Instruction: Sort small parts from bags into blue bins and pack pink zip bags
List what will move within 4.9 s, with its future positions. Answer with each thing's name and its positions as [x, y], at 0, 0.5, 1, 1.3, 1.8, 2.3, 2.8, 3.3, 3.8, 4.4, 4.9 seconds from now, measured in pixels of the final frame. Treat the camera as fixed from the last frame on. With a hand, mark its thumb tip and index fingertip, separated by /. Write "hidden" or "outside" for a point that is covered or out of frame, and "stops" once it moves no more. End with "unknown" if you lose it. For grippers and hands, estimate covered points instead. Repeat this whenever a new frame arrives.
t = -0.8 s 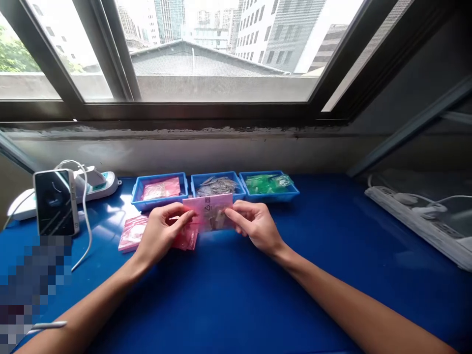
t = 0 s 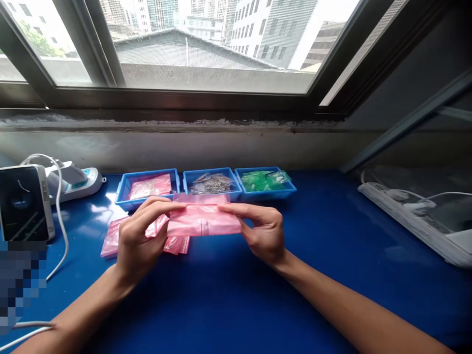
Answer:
pink zip bag of small parts: [204, 216] [203, 216] [201, 213] [202, 215] [199, 225] [143, 184] [146, 190] stops
pink zip bag of small parts: hidden hidden hidden hidden hidden [146, 237] [146, 237] [146, 237] [149, 242] [207, 206] [209, 211]
left hand: [176, 217]/[184, 212] [189, 215]/[179, 232] [176, 214]/[184, 206] [174, 215]/[184, 207] [194, 218]/[190, 222] [138, 181]/[127, 167] [157, 191]/[159, 188] [137, 240]/[149, 220] [151, 230]/[148, 229] [195, 207]/[189, 212] [188, 211]/[188, 217]
right hand: [226, 214]/[216, 212] [223, 207]/[235, 235] [225, 214]/[216, 204] [227, 217]/[218, 207] [220, 212]/[222, 234] [217, 222]/[211, 237] [211, 235]/[208, 248] [210, 237]/[208, 250] [210, 234]/[204, 236] [223, 205]/[226, 218] [224, 210]/[220, 221]

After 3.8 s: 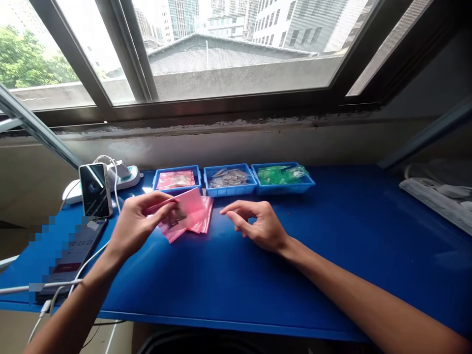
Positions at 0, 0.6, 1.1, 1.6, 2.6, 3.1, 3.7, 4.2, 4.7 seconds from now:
pink zip bag of small parts: [179, 214] [222, 192] [224, 194] [221, 197] [220, 201] [220, 195] [181, 172] [174, 178] [174, 178]
left hand: [180, 207]/[178, 207] [213, 193]/[208, 198] [207, 195]/[207, 200] [200, 197]/[208, 195] [204, 193]/[202, 210] [196, 200]/[207, 192] [173, 173]/[172, 183] [180, 181]/[181, 186] [194, 243]/[196, 212]
right hand: [225, 215]/[221, 218] [236, 192]/[240, 204] [237, 195]/[234, 205] [240, 199]/[231, 194] [236, 197]/[245, 218] [243, 199]/[234, 191] [232, 203]/[232, 220] [221, 223]/[214, 219] [223, 218]/[215, 219]

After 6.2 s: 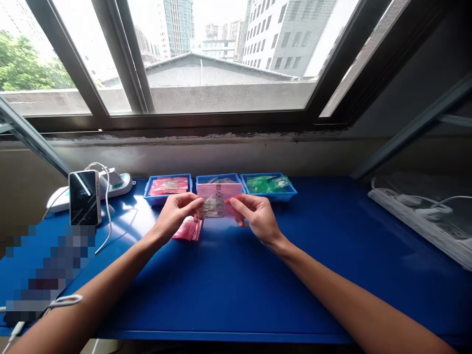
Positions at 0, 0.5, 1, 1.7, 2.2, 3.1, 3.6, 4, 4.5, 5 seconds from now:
pink zip bag of small parts: [219, 201] [213, 206] [213, 206] [213, 208] [213, 205] [178, 181] [168, 185] stops
pink zip bag of small parts: [188, 228] [188, 228] [188, 228] [188, 228] [188, 228] [188, 228] [188, 228] [186, 221] [199, 207] [198, 220]
left hand: [207, 199]/[202, 211] [200, 205]/[202, 215] [191, 208]/[201, 202] [202, 206]/[198, 218] [195, 206]/[200, 203] [165, 180]/[166, 193] [165, 183]/[167, 181] [199, 221]/[190, 218] [189, 206]/[189, 211] [204, 204]/[200, 220]
right hand: [229, 198]/[227, 207] [222, 208]/[220, 214] [228, 213]/[222, 200] [223, 203]/[224, 218] [227, 209]/[220, 202] [222, 210]/[225, 231] [219, 217]/[222, 235] [219, 218]/[221, 235] [221, 215]/[222, 228] [216, 217]/[216, 222]

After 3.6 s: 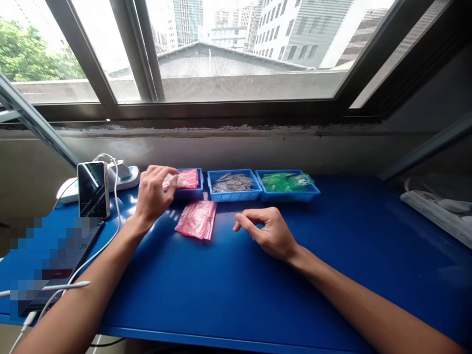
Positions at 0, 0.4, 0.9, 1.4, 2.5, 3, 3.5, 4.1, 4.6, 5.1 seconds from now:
pink zip bag of small parts: [195, 220] [200, 220] [217, 207] [218, 222] [227, 201] [229, 206] [226, 209] [227, 200] [226, 206] [172, 175]
left hand: [175, 177]/[177, 176] [212, 219]/[202, 215] [202, 202]/[202, 208] [220, 202]/[214, 218] [206, 205]/[217, 198] [208, 203]/[212, 204] [216, 201]/[209, 218] [201, 204]/[217, 194] [210, 204]/[208, 215] [163, 169]/[158, 183]
right hand: [235, 216]/[237, 236] [234, 217]/[236, 235] [236, 214]/[236, 227] [231, 216]/[231, 221] [245, 205]/[239, 201] [245, 207]/[240, 207] [241, 202]/[244, 218] [247, 206]/[240, 196] [242, 205]/[242, 214] [235, 212]/[240, 234]

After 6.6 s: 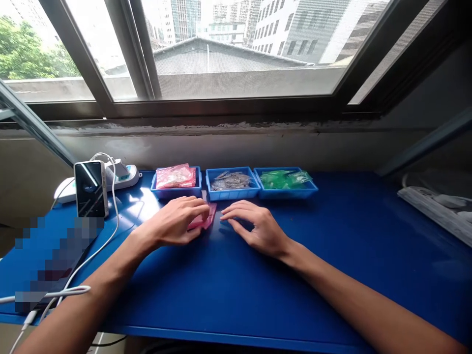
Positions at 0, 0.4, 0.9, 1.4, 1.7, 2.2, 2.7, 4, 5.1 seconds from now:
pink zip bag of small parts: [201, 217] [211, 209] [222, 208] [223, 200] [224, 200] [223, 207] [224, 198] [175, 175] [185, 180]
left hand: [200, 227]/[206, 223] [208, 195]/[200, 201] [214, 200]/[209, 212] [204, 201]/[214, 197] [202, 200]/[214, 194] [212, 199]/[196, 217] [207, 199]/[209, 208] [160, 170]/[156, 176] [184, 186]/[188, 174]
right hand: [229, 219]/[220, 222] [226, 216]/[220, 210] [235, 201]/[238, 210] [241, 204]/[237, 201] [244, 205]/[238, 193] [238, 203]/[245, 218] [239, 201]/[236, 206] [234, 213]/[240, 236] [230, 214]/[232, 224]

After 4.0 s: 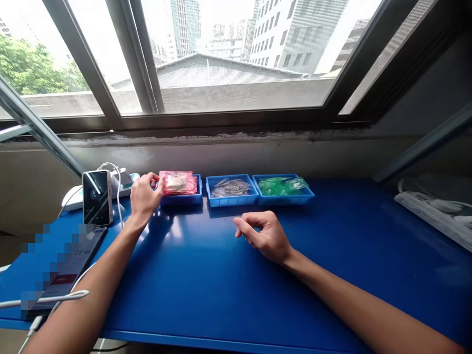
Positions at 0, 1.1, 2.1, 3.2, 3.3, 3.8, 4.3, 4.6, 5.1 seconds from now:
pink zip bag of small parts: [177, 183] [187, 187] [182, 188] stops
blue plastic bin: [283, 191] [283, 191] [283, 191] [283, 191] [283, 191] [283, 191] [283, 191] [283, 191] [296, 203]
bunch of green zip bags: [282, 186] [282, 186] [282, 186] [282, 186] [282, 186] [282, 186] [282, 186] [282, 186] [295, 195]
left hand: [163, 178]/[159, 184] [186, 193]/[189, 181] [234, 231]/[234, 234] [232, 238]/[234, 239] stops
right hand: [233, 219]/[240, 242] [230, 219]/[232, 230] [240, 226]/[239, 226] [244, 238]/[247, 241] [244, 238]/[247, 241] [244, 238]/[247, 242] [244, 236]/[244, 239] [273, 172]/[267, 172] [300, 186]/[295, 189]

